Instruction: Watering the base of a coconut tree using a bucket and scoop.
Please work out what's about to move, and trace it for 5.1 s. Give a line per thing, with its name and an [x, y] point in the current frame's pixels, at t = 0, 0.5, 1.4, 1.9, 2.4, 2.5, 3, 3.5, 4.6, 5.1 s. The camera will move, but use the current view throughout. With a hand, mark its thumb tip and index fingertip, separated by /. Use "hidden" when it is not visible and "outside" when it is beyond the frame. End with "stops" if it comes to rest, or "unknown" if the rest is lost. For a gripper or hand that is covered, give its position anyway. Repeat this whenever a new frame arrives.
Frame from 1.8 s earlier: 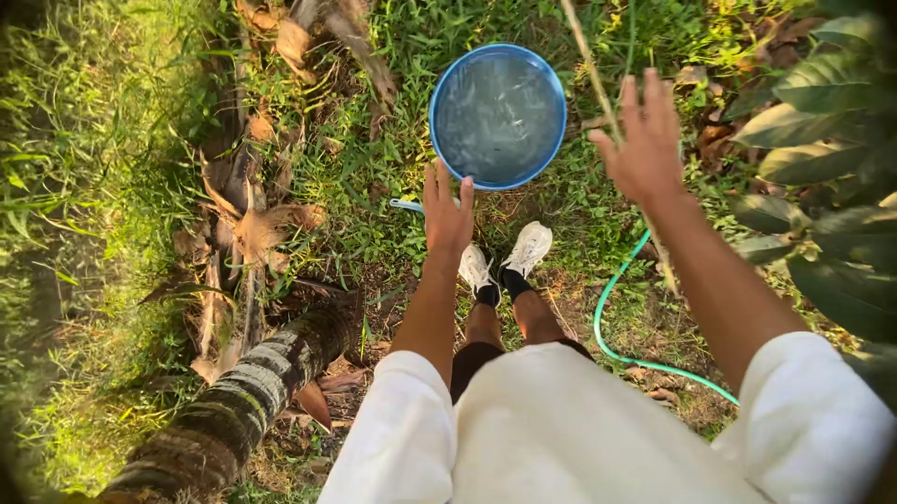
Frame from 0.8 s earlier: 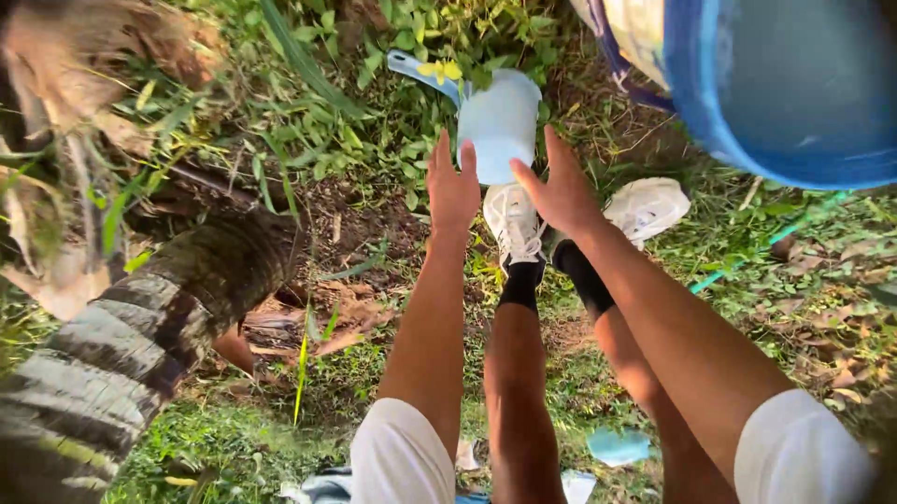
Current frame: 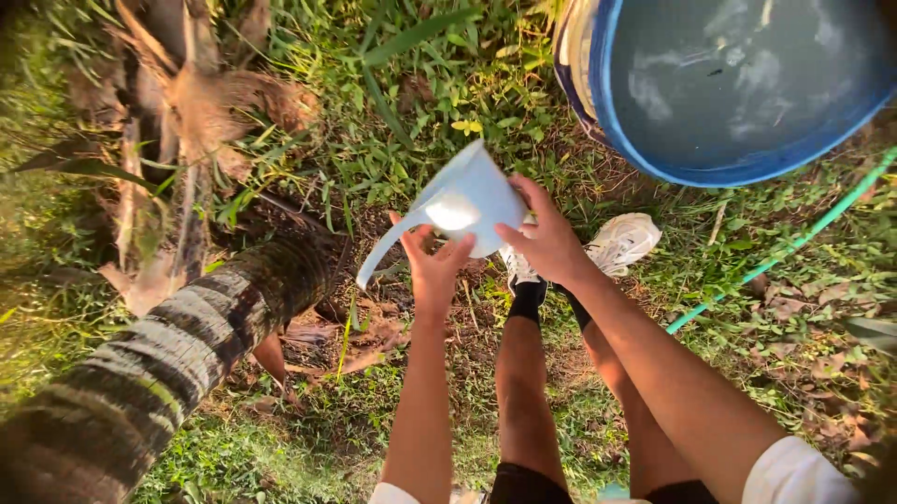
light blue plastic scoop: [467, 203] [584, 168] [861, 106] [791, 111] [662, 162] [636, 180] [520, 261] [345, 424] [298, 390] [399, 284]
left hand: [468, 239]/[391, 218] [603, 253]/[577, 228] [657, 250]/[625, 211] [646, 256]/[603, 226] [565, 303]/[517, 279] [550, 317]/[500, 294] [427, 401]/[395, 388] outside [318, 500]/[313, 491] [356, 498]/[355, 487]
right hand: [501, 224]/[518, 175] [648, 232]/[637, 197] [761, 204]/[798, 187] [757, 190]/[769, 200] [690, 237]/[697, 243] [667, 259]/[670, 261] [577, 348]/[579, 348] [374, 453]/[385, 439] [315, 415]/[332, 419] [420, 330]/[425, 319]

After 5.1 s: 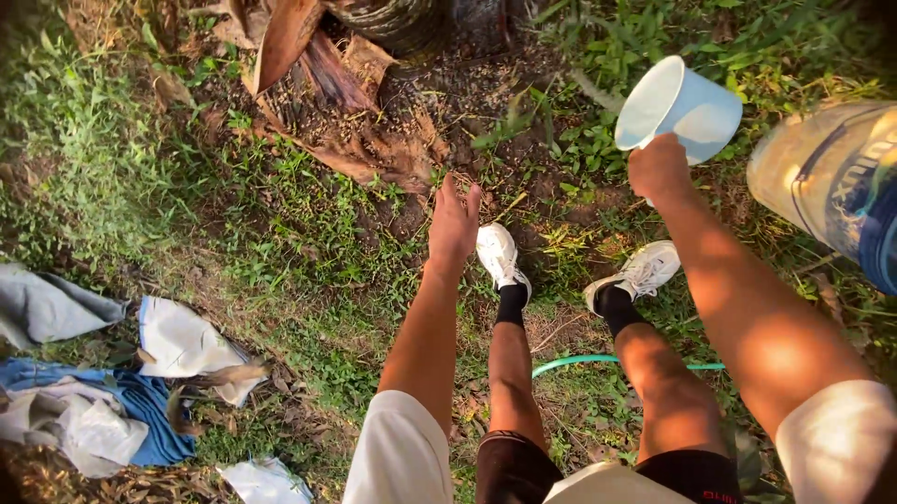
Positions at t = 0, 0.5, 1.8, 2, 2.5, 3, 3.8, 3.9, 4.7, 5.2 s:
light blue plastic scoop: [678, 112] [779, 51] outside outside outside [595, 164] [576, 160] [532, 173] [548, 171] [533, 100]
left hand: [477, 187]/[444, 173] [549, 200]/[519, 177] outside outside [742, 195]/[713, 166] [485, 243]/[468, 229] [434, 280]/[422, 273] [422, 286]/[412, 281] [461, 308]/[448, 303] [461, 270]/[435, 255]
right hand: [636, 157]/[649, 157] [703, 148]/[729, 130] outside outside outside [619, 195]/[619, 209] [583, 192]/[599, 196] [537, 193]/[557, 208] [549, 211]/[560, 211] [554, 193]/[561, 174]

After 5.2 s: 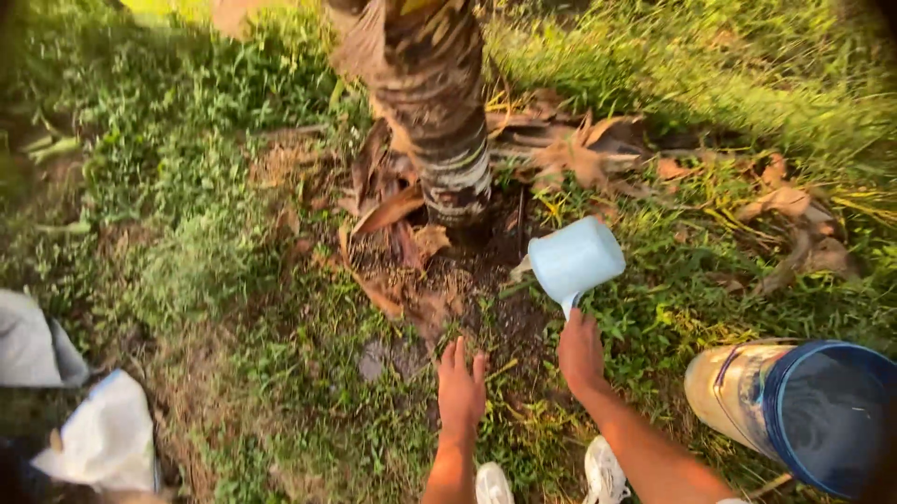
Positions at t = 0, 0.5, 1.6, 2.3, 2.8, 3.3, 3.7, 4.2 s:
light blue plastic scoop: [575, 260] [621, 299] [680, 326] [666, 303] [771, 316] outside outside outside
left hand: [480, 355]/[457, 336] [506, 356]/[483, 342] [697, 245]/[660, 201] [660, 167]/[664, 111] [657, 264]/[665, 220] [851, 415]/[856, 378] [827, 445]/[815, 404] [716, 411]/[679, 375]
right hand: [566, 330]/[575, 319] [609, 364]/[616, 352] [673, 370]/[677, 373] [654, 349]/[659, 352] [721, 370]/[731, 371] outside outside outside

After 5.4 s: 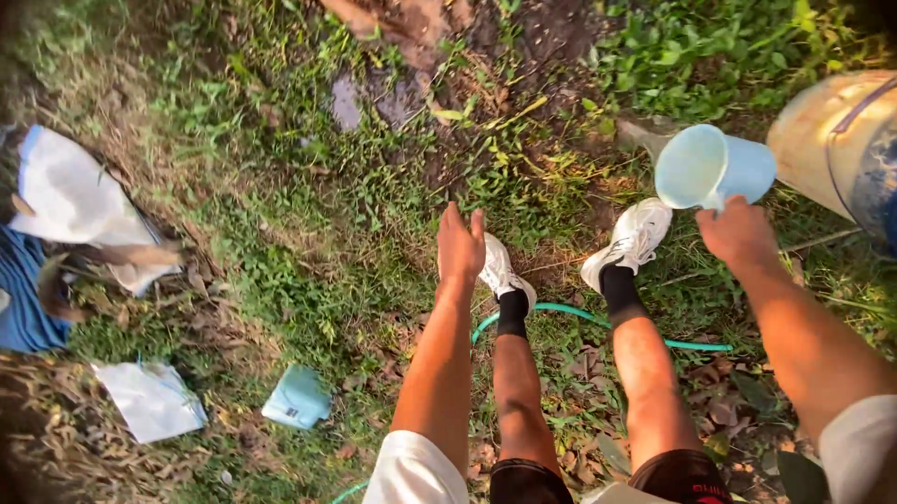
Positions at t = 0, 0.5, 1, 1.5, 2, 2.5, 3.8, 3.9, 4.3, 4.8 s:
light blue plastic scoop: [712, 169] [570, 148] [631, 118] [749, 108] outside outside outside outside [685, 72] [489, 11]
left hand: [478, 210]/[449, 201] [446, 218]/[423, 215] [452, 217]/[429, 215] [512, 217]/[465, 201] [735, 291]/[726, 241] outside [532, 122]/[493, 70] [533, 126]/[493, 75] [497, 195]/[460, 167] [395, 99]/[356, 80]
right hand: [707, 211]/[730, 213] [575, 190]/[595, 179] [616, 172]/[636, 163] [685, 206]/[707, 191] outside outside outside outside [695, 93]/[694, 113] [499, 16]/[506, 28]

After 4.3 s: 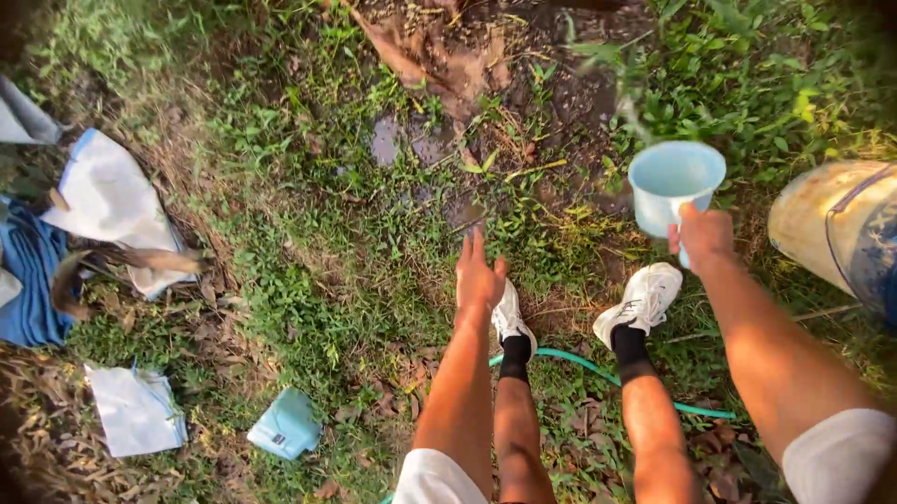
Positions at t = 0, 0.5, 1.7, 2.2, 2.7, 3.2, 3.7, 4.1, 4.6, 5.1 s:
light blue plastic scoop: [676, 186] [522, 101] [558, 140] [770, 275] outside outside outside outside [545, 247] [376, 144]
left hand: [502, 257]/[473, 225] [432, 155]/[399, 132] [446, 225]/[430, 217] [554, 260]/[532, 249] [858, 439]/[866, 388] outside outside [696, 339]/[686, 294] [390, 301]/[372, 267] [246, 251]/[232, 233]
right hand: [682, 205]/[679, 221] [531, 107]/[534, 118] [548, 157]/[548, 172] [708, 335]/[720, 336] [841, 479]/[852, 491] [834, 423]/[829, 429] outside/[893, 429] outside/[896, 475] [554, 299]/[549, 308] [397, 178]/[396, 192]

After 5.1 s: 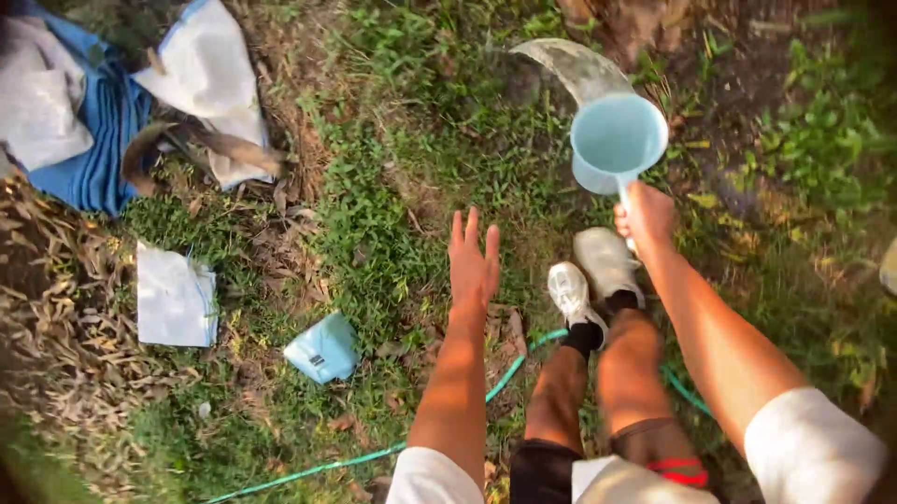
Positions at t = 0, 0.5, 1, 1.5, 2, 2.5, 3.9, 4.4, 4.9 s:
light blue plastic scoop: [617, 143] [611, 107] outside [566, 108] [647, 3] [547, 68] [590, 202] [650, 323] [765, 396]
left hand: [495, 226]/[473, 205] [444, 133]/[425, 114] [409, 14]/outside [398, 48]/[395, 25] outside outside [498, 82]/[508, 62] [592, 145]/[605, 119] [598, 219]/[619, 202]
right hand: [631, 181]/[621, 194] [620, 140]/[611, 158] [569, 11]/[555, 29] [574, 112]/[564, 122] [638, 24]/[632, 34] [552, 67]/[547, 74] [554, 206]/[547, 202] [608, 318]/[599, 314] [702, 393]/[680, 385]

